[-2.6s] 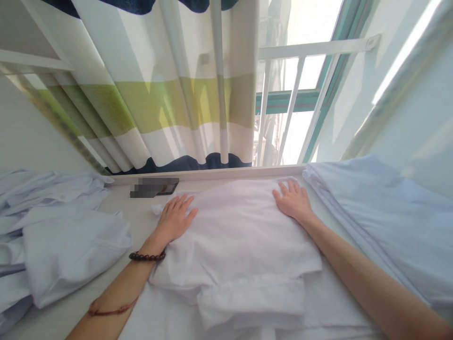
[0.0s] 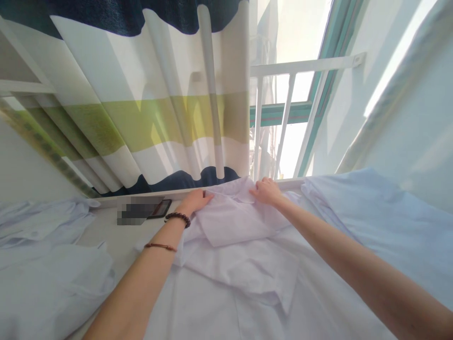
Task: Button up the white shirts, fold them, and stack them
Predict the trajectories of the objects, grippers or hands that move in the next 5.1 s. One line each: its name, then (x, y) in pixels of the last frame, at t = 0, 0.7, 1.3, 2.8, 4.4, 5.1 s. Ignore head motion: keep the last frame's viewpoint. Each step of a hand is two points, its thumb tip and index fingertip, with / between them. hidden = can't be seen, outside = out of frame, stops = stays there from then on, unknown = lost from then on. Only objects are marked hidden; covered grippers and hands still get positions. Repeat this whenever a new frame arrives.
white collared shirt: (237, 260) (237, 258) (229, 241) (234, 258) (244, 269) (233, 257)
left hand: (214, 195)/(209, 199) (201, 159)/(195, 168) (185, 111)/(180, 111) (215, 179)/(212, 175) (209, 196)/(204, 201) (201, 187)/(199, 182)
right hand: (251, 190)/(256, 191) (252, 166)/(254, 172) (261, 89)/(266, 111) (254, 173)/(253, 176) unknown

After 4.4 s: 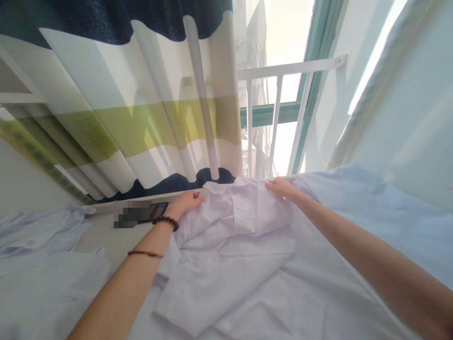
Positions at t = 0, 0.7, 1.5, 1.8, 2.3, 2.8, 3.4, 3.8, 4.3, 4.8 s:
white collared shirt: (239, 266) (228, 256) (233, 260) (234, 261) (235, 273) (225, 272) (228, 267) (228, 269) (228, 268) (230, 265)
left hand: (203, 197)/(199, 203) (195, 189)/(193, 185) (176, 181)/(171, 174) (173, 212)/(170, 199) (172, 239)/(174, 220) (159, 234)/(160, 234) (152, 246)/(153, 247) (144, 254)/(172, 236) (183, 212)/(190, 201) (196, 217)/(187, 208)

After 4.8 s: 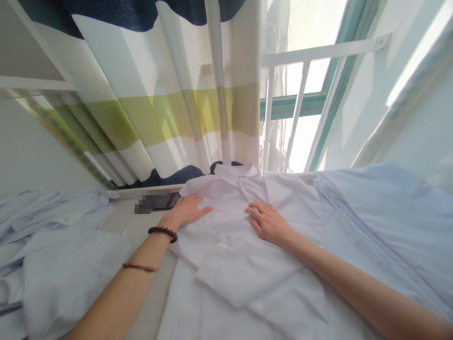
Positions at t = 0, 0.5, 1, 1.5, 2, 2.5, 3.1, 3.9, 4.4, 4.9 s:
white collared shirt: (244, 257) (243, 255) (245, 240) (249, 238) (253, 237) (262, 253) (262, 273) stops
left hand: (211, 207)/(202, 198) (202, 179)/(198, 174) (203, 164)/(205, 161) (261, 177)/(257, 172) (268, 178)/(268, 177) (265, 221)/(267, 221) (253, 290)/(238, 304) (263, 282)/(241, 278) (247, 283)/(249, 249) (213, 300)/(199, 297)
right hand: (252, 219)/(245, 212) (249, 218)/(244, 212) (279, 172)/(280, 172) (295, 166)/(296, 166) (297, 181)/(288, 174) (301, 213)/(295, 212) (302, 270)/(294, 258) (267, 215)/(263, 210) (267, 210)/(263, 196) (273, 201)/(277, 186)

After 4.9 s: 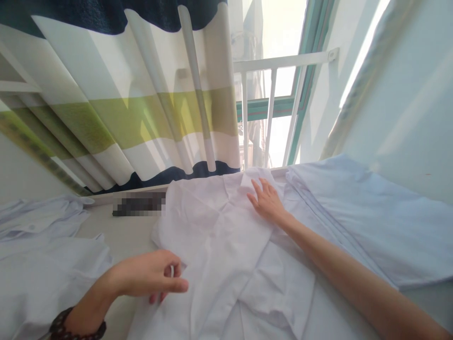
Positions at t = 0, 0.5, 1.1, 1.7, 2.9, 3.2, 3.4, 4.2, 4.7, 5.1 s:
white collared shirt: (237, 257) (234, 250) (229, 236) (230, 230) (231, 236) (231, 244) (230, 248) (230, 236) (229, 232) (231, 240)
left hand: (189, 284)/(178, 286) (216, 212)/(207, 200) (210, 178)/(207, 179) (213, 172)/(206, 164) (209, 231)/(216, 218) (201, 241)/(209, 222) (198, 210)/(198, 196) (204, 181)/(198, 181) (201, 172)/(198, 172) (206, 220)/(207, 205)
right hand: (249, 195)/(252, 181) (251, 196)/(256, 186) (252, 173)/(252, 172) (245, 168)/(250, 160) (245, 221)/(236, 207) (256, 227)/(249, 209) (253, 196)/(255, 181) (255, 170)/(256, 174) (252, 165)/(251, 164) (247, 215)/(243, 202)

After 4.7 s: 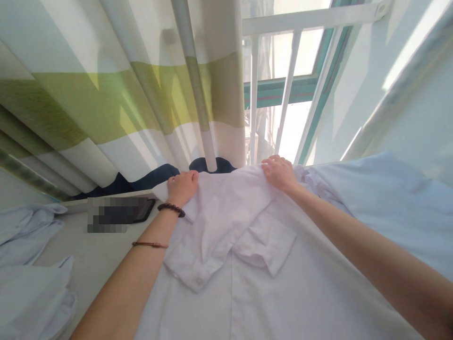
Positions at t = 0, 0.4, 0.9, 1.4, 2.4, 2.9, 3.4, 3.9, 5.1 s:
white collared shirt: (235, 253) (238, 274) (240, 284) (244, 300) (243, 292) (244, 298) (243, 293) (242, 291) (243, 298)
left hand: (199, 174)/(195, 174) (204, 244)/(206, 220) outside/(220, 289) outside outside outside outside outside outside
right hand: (264, 166)/(262, 164) (261, 240)/(254, 218) (274, 261)/(269, 228) outside outside outside outside outside outside

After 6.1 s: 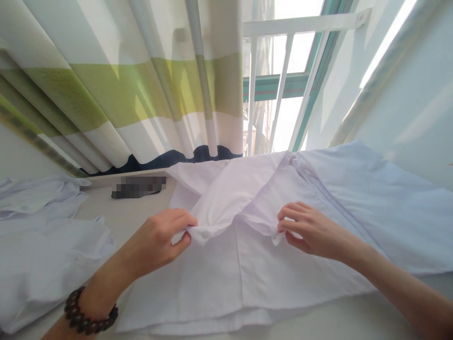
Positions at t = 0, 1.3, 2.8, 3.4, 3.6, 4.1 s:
left hand: (188, 233)/(196, 233) (240, 243)/(255, 231) (234, 240)/(242, 227) (224, 226)/(227, 207) (223, 239)/(228, 217) (221, 199)/(217, 187)
right hand: (288, 231)/(283, 236) (279, 256)/(275, 260) (272, 252)/(265, 249) unknown

